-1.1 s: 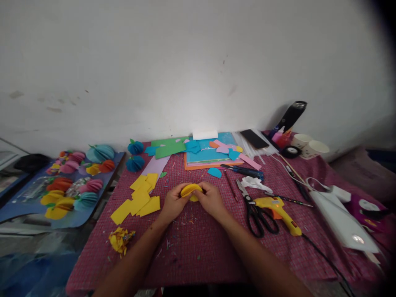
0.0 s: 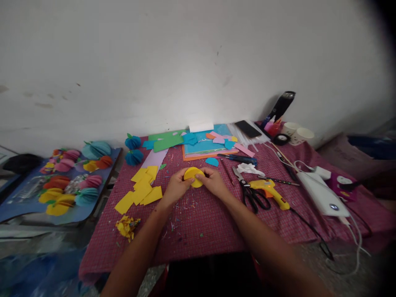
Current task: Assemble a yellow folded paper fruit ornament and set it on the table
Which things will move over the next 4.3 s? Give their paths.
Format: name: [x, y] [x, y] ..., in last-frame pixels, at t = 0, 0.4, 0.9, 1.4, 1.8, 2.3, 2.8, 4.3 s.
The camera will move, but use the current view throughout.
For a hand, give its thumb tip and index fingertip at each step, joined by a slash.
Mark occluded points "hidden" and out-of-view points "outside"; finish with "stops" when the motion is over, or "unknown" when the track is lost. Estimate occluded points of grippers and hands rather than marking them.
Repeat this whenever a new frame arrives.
right hand: [197, 176]/[197, 177] [199, 173]/[198, 176] [200, 172]/[196, 176] [198, 174]/[196, 174] [200, 173]/[201, 167] [197, 173]/[198, 179] [197, 173]/[203, 179] [196, 174]/[198, 177]

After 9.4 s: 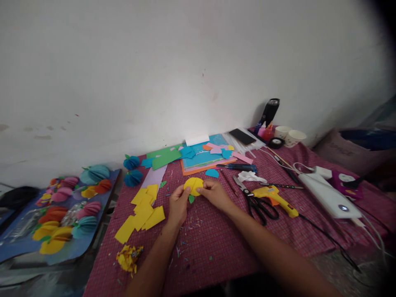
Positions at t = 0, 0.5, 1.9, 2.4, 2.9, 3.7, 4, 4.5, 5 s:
left hand: [190, 188]/[191, 186] [193, 191]/[190, 185] [198, 195]/[196, 188] [197, 194]/[196, 184] [192, 190]/[192, 183] [191, 189]/[193, 189] [191, 190]/[192, 189] [192, 190]/[192, 188] [189, 187]/[192, 187]
right hand: [198, 189]/[206, 194] [198, 191]/[203, 196] [198, 192]/[199, 194] [200, 185]/[200, 188] [199, 187]/[198, 184] [200, 188]/[201, 175] [199, 186]/[199, 189] [202, 182]/[199, 187] [200, 185]/[202, 190]

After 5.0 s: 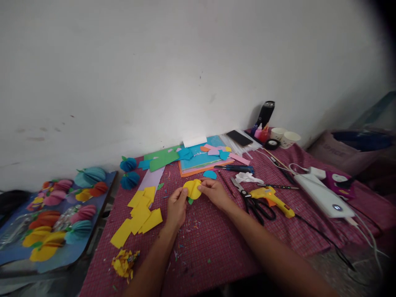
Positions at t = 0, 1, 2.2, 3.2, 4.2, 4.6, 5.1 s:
left hand: [187, 189]/[189, 188] [193, 193]/[193, 185] [195, 194]/[195, 186] [188, 190]/[191, 191] [190, 191]/[192, 188] stops
right hand: [198, 186]/[200, 191] [199, 188]/[201, 184] [198, 186]/[199, 191] [199, 189]/[197, 185] [199, 187]/[200, 192] [199, 187]/[202, 192] [198, 189]/[201, 182]

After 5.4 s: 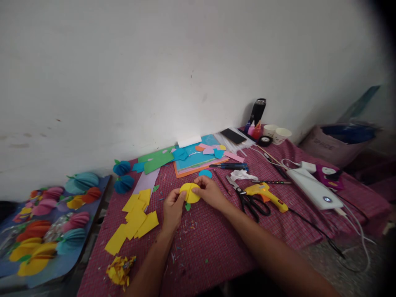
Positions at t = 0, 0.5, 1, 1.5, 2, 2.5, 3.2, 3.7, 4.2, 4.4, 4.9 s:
yellow folded paper fruit with green leaf: [190, 193] [191, 193] [191, 194] [191, 194] [192, 193] [185, 195] [183, 200] [188, 200] [193, 191] [191, 191] [191, 195]
left hand: [185, 192]/[186, 192] [191, 196]/[189, 189] [191, 196]/[189, 189] [192, 196]/[190, 189] [191, 196]/[190, 190] [182, 191]/[184, 188] [181, 193]/[183, 192] [183, 193]/[186, 191] [186, 195]/[180, 188] [191, 199]/[186, 189] [186, 193]/[183, 187]
right hand: [194, 190]/[196, 185] [193, 193]/[193, 191] [193, 190]/[194, 192] [194, 188]/[194, 192] [195, 184]/[193, 189] [194, 190]/[189, 188] [192, 202]/[187, 195] [193, 191]/[191, 194] [198, 183]/[198, 186] stops

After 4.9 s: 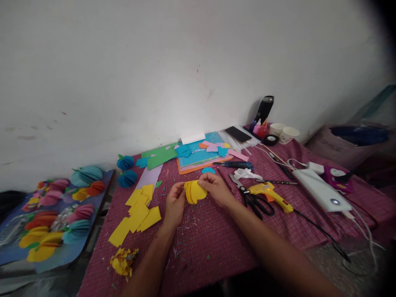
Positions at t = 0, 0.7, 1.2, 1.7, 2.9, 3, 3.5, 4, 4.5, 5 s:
yellow folded paper fruit with green leaf: [194, 191] [189, 183] [193, 186] [192, 185] [190, 184] [191, 184] [187, 183] [192, 185] [190, 179] [191, 179]
left hand: [189, 189]/[186, 184] [181, 188]/[181, 184] [191, 193]/[190, 193] [188, 190]/[190, 191] [183, 190]/[185, 188] [183, 190]/[185, 188] [181, 189]/[183, 187] [176, 187]/[172, 180] [189, 192]/[191, 188] [187, 188]/[187, 188]

